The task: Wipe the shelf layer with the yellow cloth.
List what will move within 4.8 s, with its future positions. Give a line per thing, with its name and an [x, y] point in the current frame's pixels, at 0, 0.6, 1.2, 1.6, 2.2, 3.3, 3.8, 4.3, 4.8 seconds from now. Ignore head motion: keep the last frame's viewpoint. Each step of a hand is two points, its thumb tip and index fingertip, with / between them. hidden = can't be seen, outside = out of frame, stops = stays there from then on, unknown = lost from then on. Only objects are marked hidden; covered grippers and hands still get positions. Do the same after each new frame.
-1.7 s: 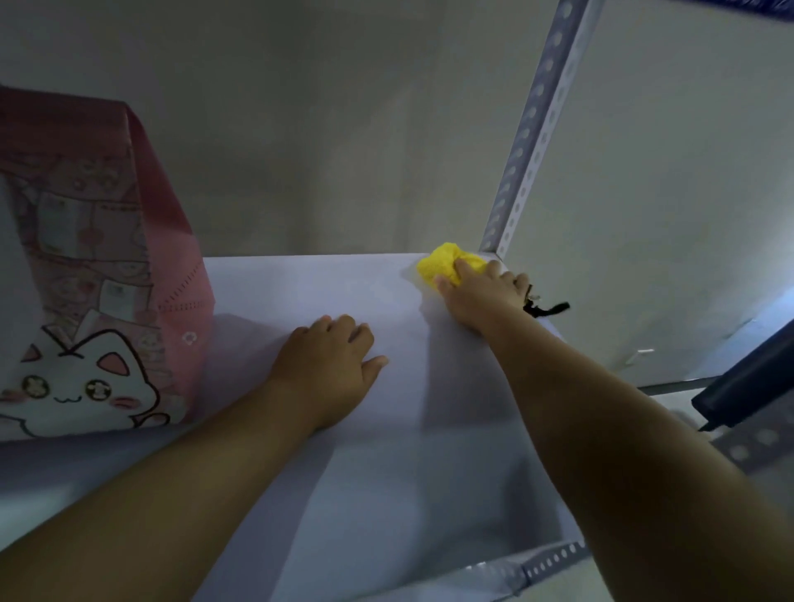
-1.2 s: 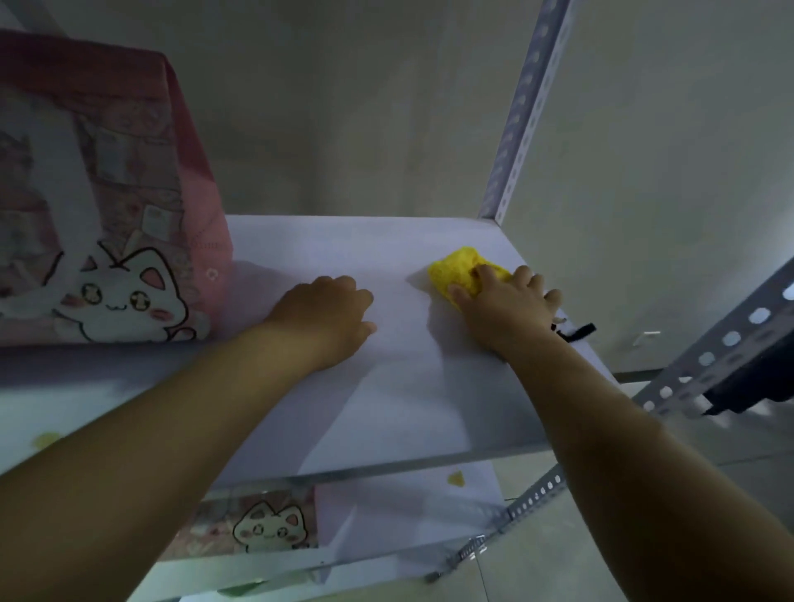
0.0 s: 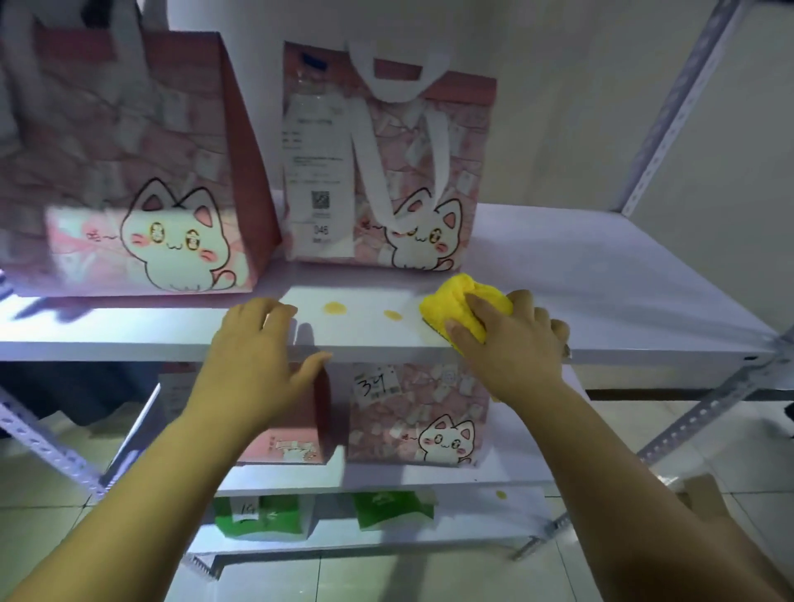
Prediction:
yellow cloth: [462, 307] [416, 308] [346, 309] [313, 302] [509, 308] [485, 305] [374, 362] [420, 504] [571, 502]
left hand: [321, 353]/[289, 314] [304, 350]/[273, 341] [294, 346]/[274, 328] [292, 347]/[273, 332] [349, 322]/[331, 312] [384, 315]/[364, 313] [276, 397]/[258, 389] [303, 513]/[292, 497] [490, 520]/[475, 511]
right hand: [452, 319]/[466, 290] [412, 317]/[425, 295] [343, 317]/[353, 289] [302, 321]/[321, 290] [514, 304]/[527, 301] [483, 303]/[489, 288] [373, 370]/[377, 340] [417, 504]/[422, 475] [568, 500]/[569, 486]

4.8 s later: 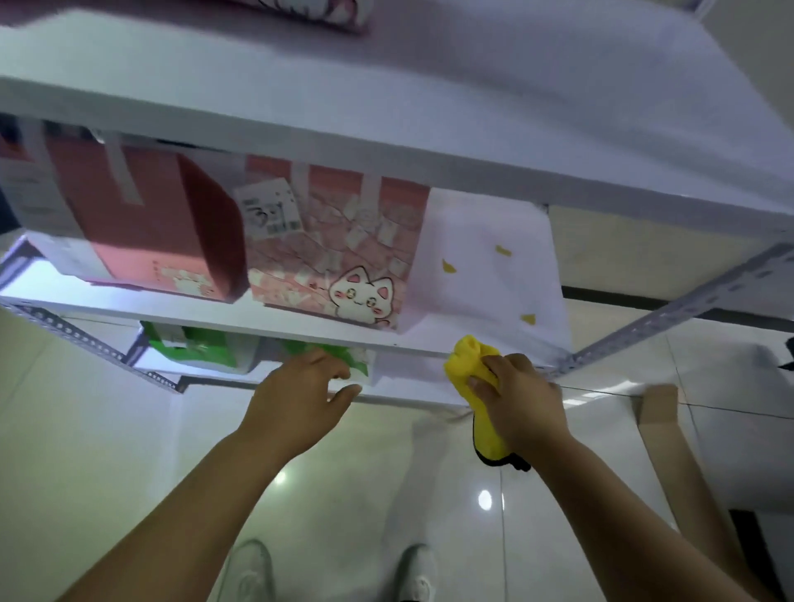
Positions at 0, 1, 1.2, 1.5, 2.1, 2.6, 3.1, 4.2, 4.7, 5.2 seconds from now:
yellow cloth: [475, 379] [477, 300] [486, 319] [471, 292] [479, 265] [451, 288] [467, 299] [485, 240] [474, 295] [465, 306]
left hand: [360, 380]/[351, 369] [445, 367]/[437, 350] [428, 382]/[430, 353] [429, 366]/[433, 351] [445, 350]/[440, 347] [445, 342]/[440, 345] [445, 339]/[437, 345] [453, 329]/[443, 329] [436, 358]/[426, 347] [421, 373]/[423, 350]
right hand: [470, 376]/[482, 363] [476, 312]/[492, 296] [488, 333]/[501, 320] [466, 304]/[476, 280] [469, 274]/[481, 254] [454, 310]/[446, 283] [470, 320]/[467, 297] [482, 260]/[492, 243] [477, 309]/[481, 289] [471, 328]/[469, 302]

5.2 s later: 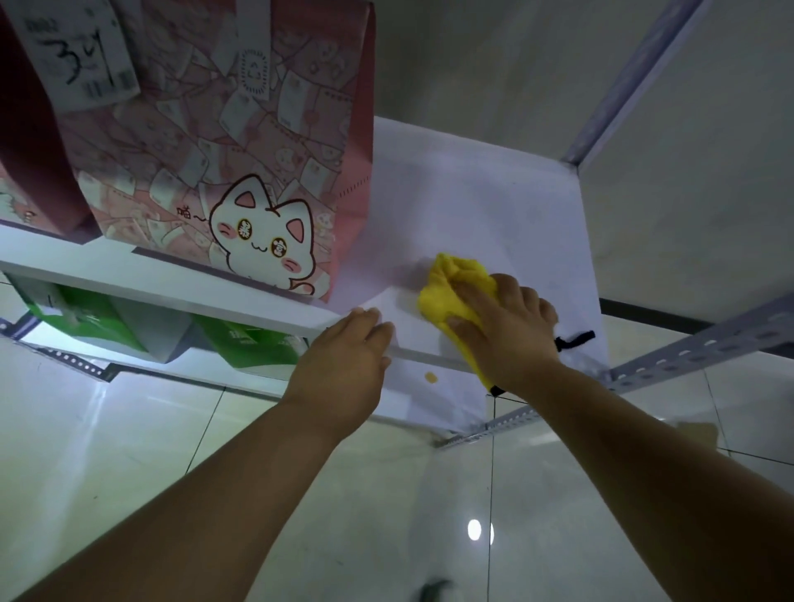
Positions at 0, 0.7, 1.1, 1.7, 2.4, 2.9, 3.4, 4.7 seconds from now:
yellow cloth: [454, 293] [459, 299] [494, 317] stops
pink patterned cat bag with 39 label: [217, 134] [217, 134] [217, 134] [286, 131] [373, 123] [369, 117] stops
left hand: [370, 380]/[377, 344] [369, 372]/[359, 338] [190, 305]/[160, 265] [173, 229]/[138, 193] [262, 237]/[212, 176] [106, 258]/[87, 212] outside [16, 236]/[17, 197]
right hand: [452, 314]/[455, 276] [456, 294]/[448, 271] [339, 260]/[355, 223] [344, 222]/[359, 185] [424, 204]/[459, 160] [223, 230]/[250, 188] outside/[44, 156] [149, 230]/[179, 209]

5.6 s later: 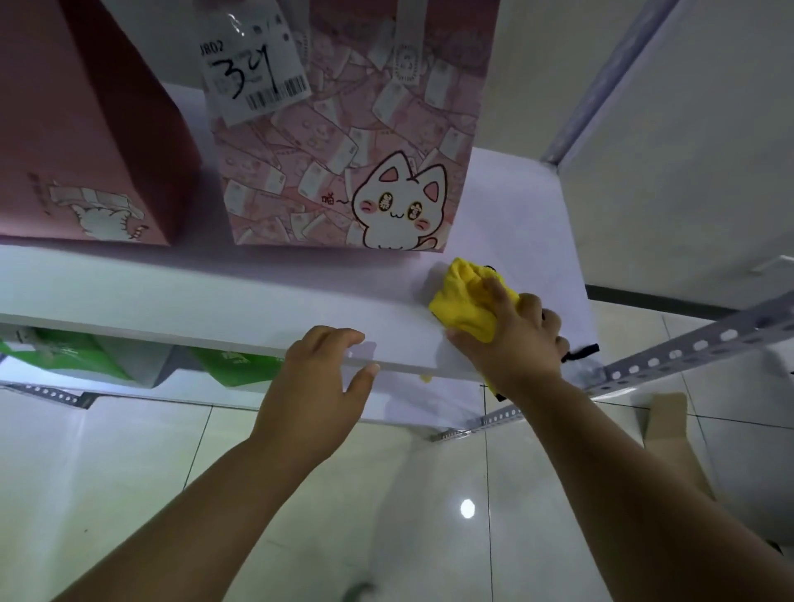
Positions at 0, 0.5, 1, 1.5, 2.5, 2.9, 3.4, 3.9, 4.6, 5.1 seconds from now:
yellow cloth: [469, 302] [383, 364] outside outside outside outside outside outside outside outside
left hand: [372, 358]/[364, 327] [256, 423]/[255, 390] outside outside outside outside outside outside outside outside
right hand: [451, 326]/[489, 271] [370, 395]/[387, 345] outside outside outside outside outside outside outside outside

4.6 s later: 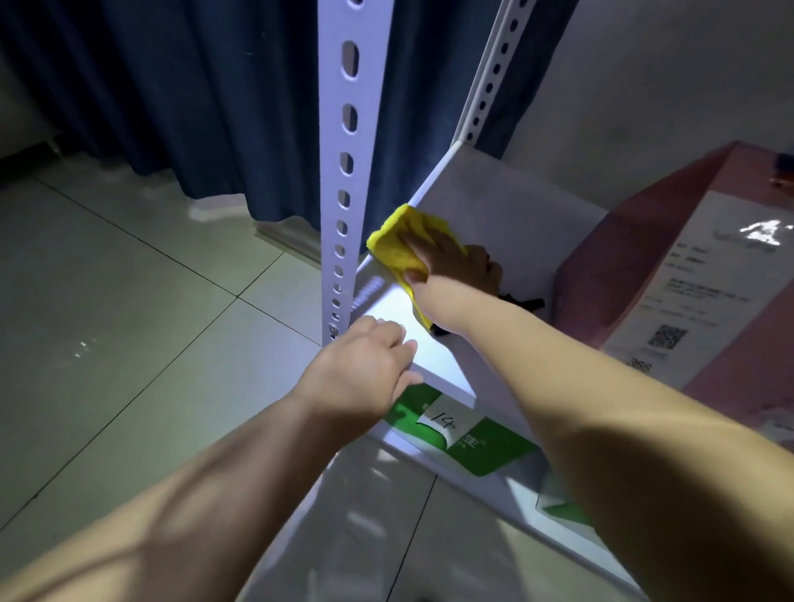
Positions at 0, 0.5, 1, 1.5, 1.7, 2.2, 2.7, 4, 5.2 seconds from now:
yellow cloth: [407, 243] [442, 361] outside outside outside outside outside [748, 555] [751, 529]
left hand: [418, 371]/[395, 370] [385, 494]/[372, 476] outside outside outside outside outside/[674, 585] outside/[672, 589] outside/[676, 592]
right hand: [410, 264]/[405, 228] [434, 368]/[419, 331] outside outside outside outside [750, 592]/[756, 572] [727, 544]/[730, 520] [729, 517]/[736, 496]

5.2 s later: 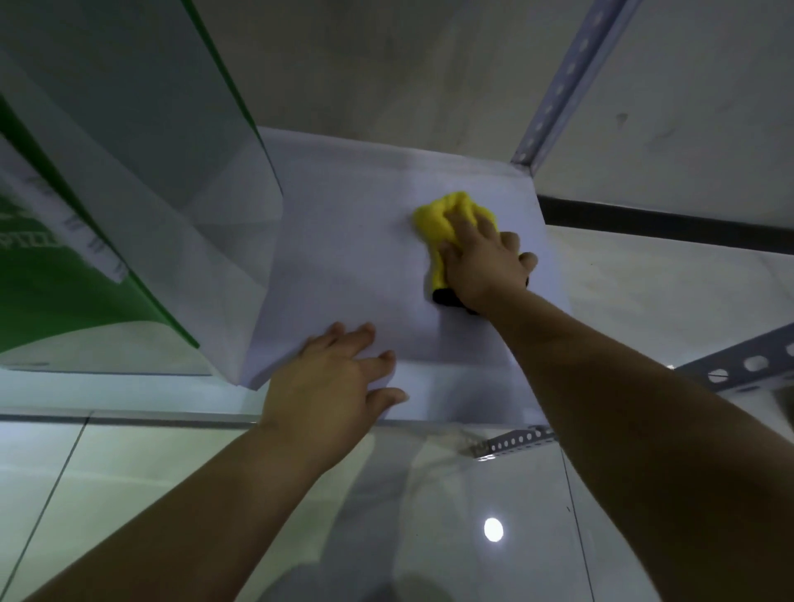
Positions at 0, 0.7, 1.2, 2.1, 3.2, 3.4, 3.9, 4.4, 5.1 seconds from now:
yellow cloth: [449, 226] [461, 350] [447, 428] [447, 428] [397, 486] [242, 547] outside outside outside
green Mister Pizza bag with barcode label: [105, 211] [105, 211] [105, 211] [279, 111] [262, 118] stops
left hand: [396, 408]/[377, 386] [364, 437]/[360, 415] [32, 378]/[12, 361] [181, 284]/[137, 228] [150, 514]/[125, 447] [1, 579]/outside outside outside outside
right hand: [445, 240]/[452, 208] [457, 361]/[453, 321] [188, 343]/[229, 262] [356, 259]/[373, 212] [395, 421]/[394, 365] [289, 437]/[291, 359] [58, 403]/[59, 322] outside outside

